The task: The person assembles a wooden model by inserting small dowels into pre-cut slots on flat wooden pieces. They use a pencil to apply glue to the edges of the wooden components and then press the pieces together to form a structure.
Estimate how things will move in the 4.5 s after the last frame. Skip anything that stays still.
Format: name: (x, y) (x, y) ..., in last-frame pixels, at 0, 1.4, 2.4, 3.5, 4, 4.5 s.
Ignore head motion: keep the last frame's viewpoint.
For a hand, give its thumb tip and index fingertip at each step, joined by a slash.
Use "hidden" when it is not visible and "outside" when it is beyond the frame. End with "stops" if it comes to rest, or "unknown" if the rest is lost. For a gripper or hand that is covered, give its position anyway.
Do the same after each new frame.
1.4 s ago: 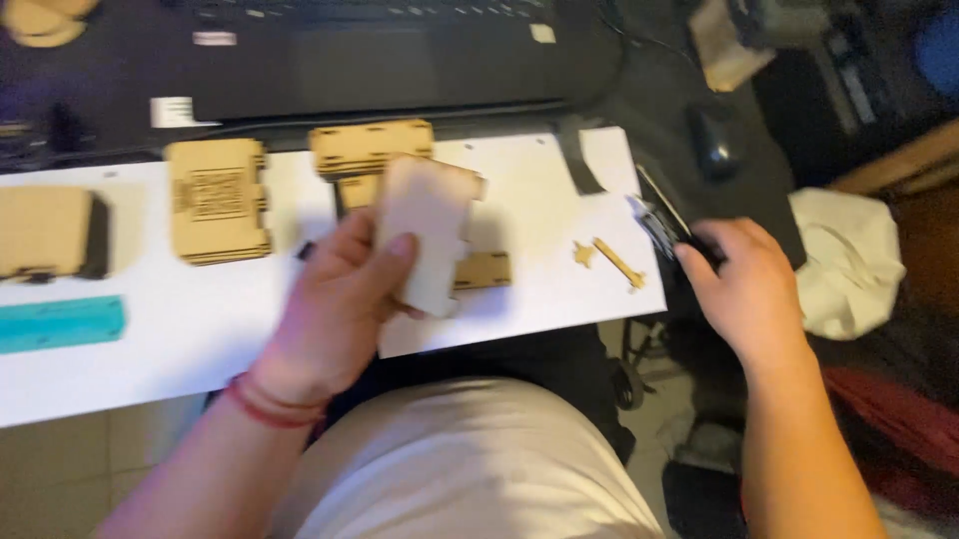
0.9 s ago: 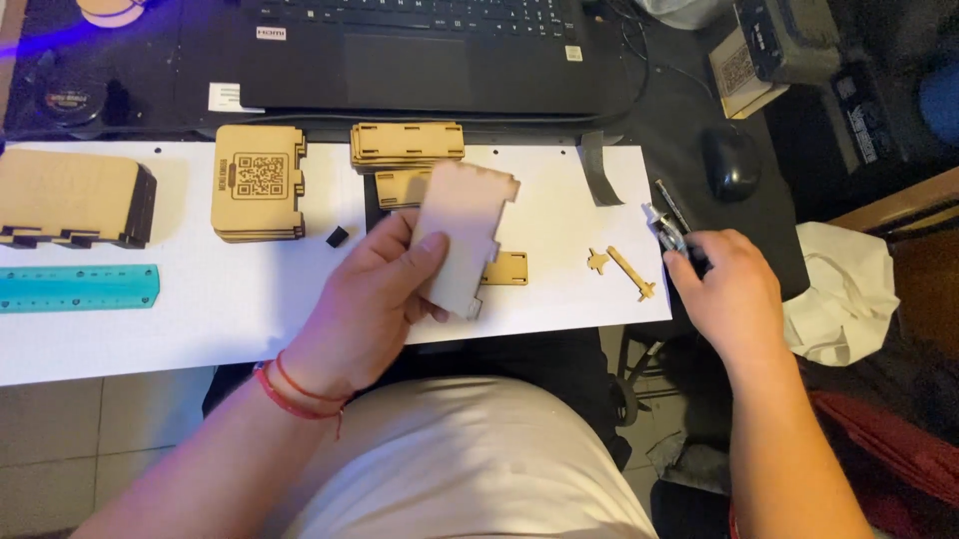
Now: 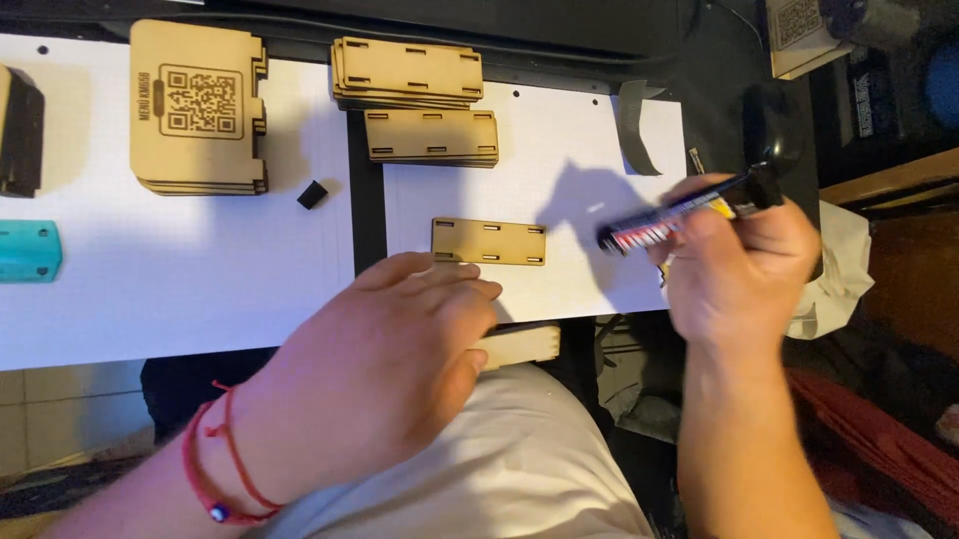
plain wooden panel with tabs: (502, 347) (510, 313) stops
black glue tube: (686, 214) (578, 208) (598, 211) (526, 195) (507, 197) (530, 189)
left hand: (481, 351)/(481, 333) (480, 315)/(488, 300) (481, 313)/(488, 292) (481, 302)/(477, 304) (482, 303)/(478, 308) (478, 305)/(482, 299)
right hand: (697, 221)/(697, 197) (566, 215)/(588, 201) (589, 214)/(611, 214) (517, 206)/(541, 189) (499, 205)/(521, 184) (521, 197)/(541, 183)

